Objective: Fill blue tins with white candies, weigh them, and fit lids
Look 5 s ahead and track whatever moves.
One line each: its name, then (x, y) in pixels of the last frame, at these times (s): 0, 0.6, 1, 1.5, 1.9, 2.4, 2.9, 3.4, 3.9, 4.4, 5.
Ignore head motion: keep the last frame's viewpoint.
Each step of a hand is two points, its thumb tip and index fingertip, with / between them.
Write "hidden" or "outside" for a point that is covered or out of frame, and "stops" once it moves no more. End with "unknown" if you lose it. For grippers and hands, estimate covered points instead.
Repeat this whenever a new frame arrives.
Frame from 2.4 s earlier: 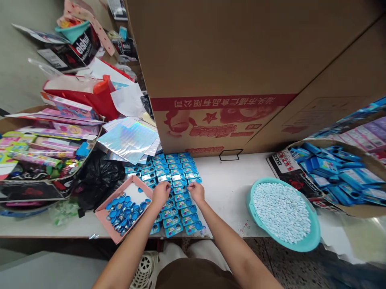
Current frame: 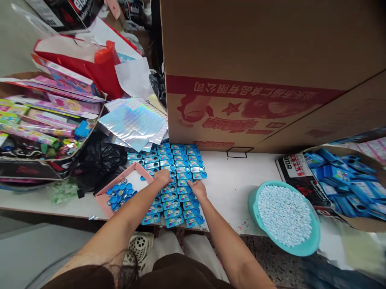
left hand: (174, 181)/(169, 185) (144, 183)/(146, 183) (129, 196)/(132, 191) (133, 204)/(136, 200) (128, 197)/(131, 195) (131, 191)/(133, 188) (133, 193)/(136, 191) (131, 193)/(133, 192) (139, 174)/(140, 172) (150, 155)/(150, 155) (147, 146)/(147, 147)
right hand: (189, 180)/(192, 187) (182, 191)/(181, 192) (139, 203)/(137, 197) (142, 200)/(139, 199) (168, 178)/(168, 175) (173, 174)/(172, 173) (174, 174)/(173, 174) (172, 174)/(172, 174) (176, 189)/(176, 188) (173, 188)/(175, 186) (172, 187)/(174, 186)

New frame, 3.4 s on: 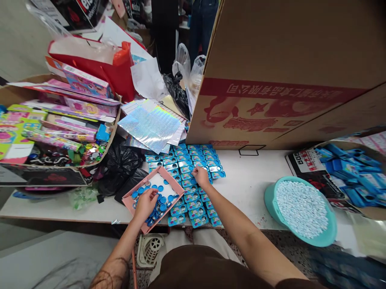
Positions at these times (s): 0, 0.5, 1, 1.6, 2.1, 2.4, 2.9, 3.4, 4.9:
left hand: (158, 194)/(159, 193) (164, 174)/(163, 172) (169, 155)/(169, 155) (165, 145)/(164, 147) (169, 149)/(164, 150) (170, 149)/(165, 153) (165, 154)/(164, 157) (154, 152)/(153, 155) (147, 176)/(150, 176)
right hand: (193, 172)/(193, 173) (199, 187)/(198, 187) (195, 186)/(197, 185) (194, 186)/(196, 184) (194, 186)/(196, 185) (195, 186)/(197, 186) (173, 185)/(169, 184) (161, 188)/(159, 189) (156, 159)/(154, 159)

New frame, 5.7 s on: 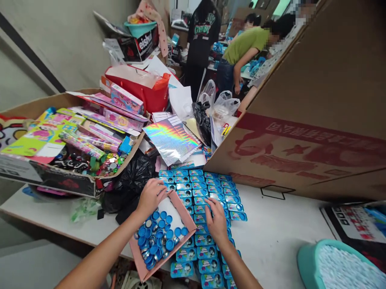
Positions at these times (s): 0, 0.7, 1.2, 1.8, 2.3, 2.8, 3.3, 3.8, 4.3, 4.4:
pink cardboard tray of lids: (162, 233) (162, 233) (162, 233) (162, 233) (162, 233) (162, 233) (161, 231) (177, 234) (223, 247) (225, 248)
small round blue lid: hidden hidden hidden (181, 209) (188, 175) (186, 177) hidden hidden hidden hidden
left hand: (166, 189)/(167, 190) (170, 183)/(174, 181) (171, 184)/(174, 183) (169, 184)/(173, 184) (168, 184)/(172, 183) (168, 184)/(172, 184) (162, 196)/(164, 193) (179, 225)/(181, 217) (224, 234)/(229, 227) (224, 235)/(229, 228)
right hand: (207, 206)/(203, 200) (211, 221)/(206, 213) (189, 226)/(187, 223) (184, 206)/(182, 206) (187, 178)/(188, 178) (186, 179)/(189, 178) (183, 205)/(187, 201) (210, 231)/(206, 230) (269, 260)/(262, 263) (268, 261)/(261, 263)

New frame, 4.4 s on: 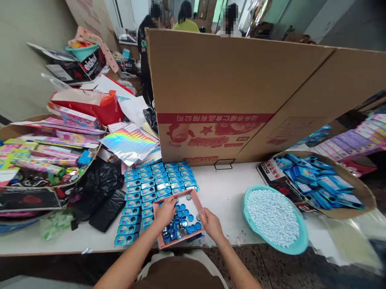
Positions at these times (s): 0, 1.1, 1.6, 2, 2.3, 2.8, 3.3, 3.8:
pink cardboard tray of lids: (179, 218) (182, 226) stops
small round blue lid: hidden hidden (186, 214) (170, 194) (151, 182) hidden hidden hidden
left hand: (175, 208)/(179, 202) (170, 203)/(173, 203) (135, 185)/(136, 186) (136, 185)/(128, 182) (137, 186)/(122, 181) (138, 186)/(129, 183) (139, 185)/(129, 185) (151, 193)/(152, 190)
right hand: (202, 213)/(200, 217) (191, 209)/(187, 210) (187, 215)/(183, 214) (167, 195)/(164, 194) (151, 182)/(150, 183) (154, 189)/(150, 184) (153, 187)/(150, 181) (187, 211)/(183, 208)

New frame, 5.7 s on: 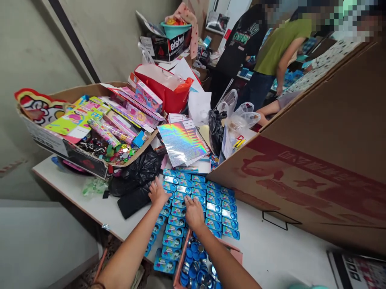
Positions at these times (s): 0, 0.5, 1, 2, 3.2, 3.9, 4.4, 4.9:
left hand: (170, 193)/(158, 178) (173, 194)/(165, 188) (201, 243)/(203, 241) (168, 215)/(167, 215) (166, 211)/(171, 204) (163, 212)/(172, 204) (165, 218)/(172, 207) (196, 243)/(199, 241)
right hand: (190, 208)/(183, 197) (190, 207)/(184, 198) (215, 242)/(207, 237) (211, 259)/(215, 262) (184, 207)/(183, 208) (186, 215)/(183, 212) (190, 215)/(184, 209) (198, 255)/(194, 252)

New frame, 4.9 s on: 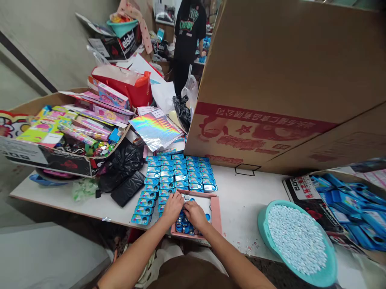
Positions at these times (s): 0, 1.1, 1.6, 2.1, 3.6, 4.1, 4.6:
left hand: (181, 202)/(184, 201) (156, 194)/(156, 196) (157, 198)/(157, 191) (156, 196)/(158, 190) (184, 209)/(185, 206) (187, 212)/(189, 210) (179, 209)/(183, 208)
right hand: (185, 210)/(182, 210) (175, 191)/(175, 194) (170, 190)/(170, 192) (167, 194)/(168, 191) (196, 211)/(191, 210) (204, 220)/(195, 216) (200, 218)/(196, 216)

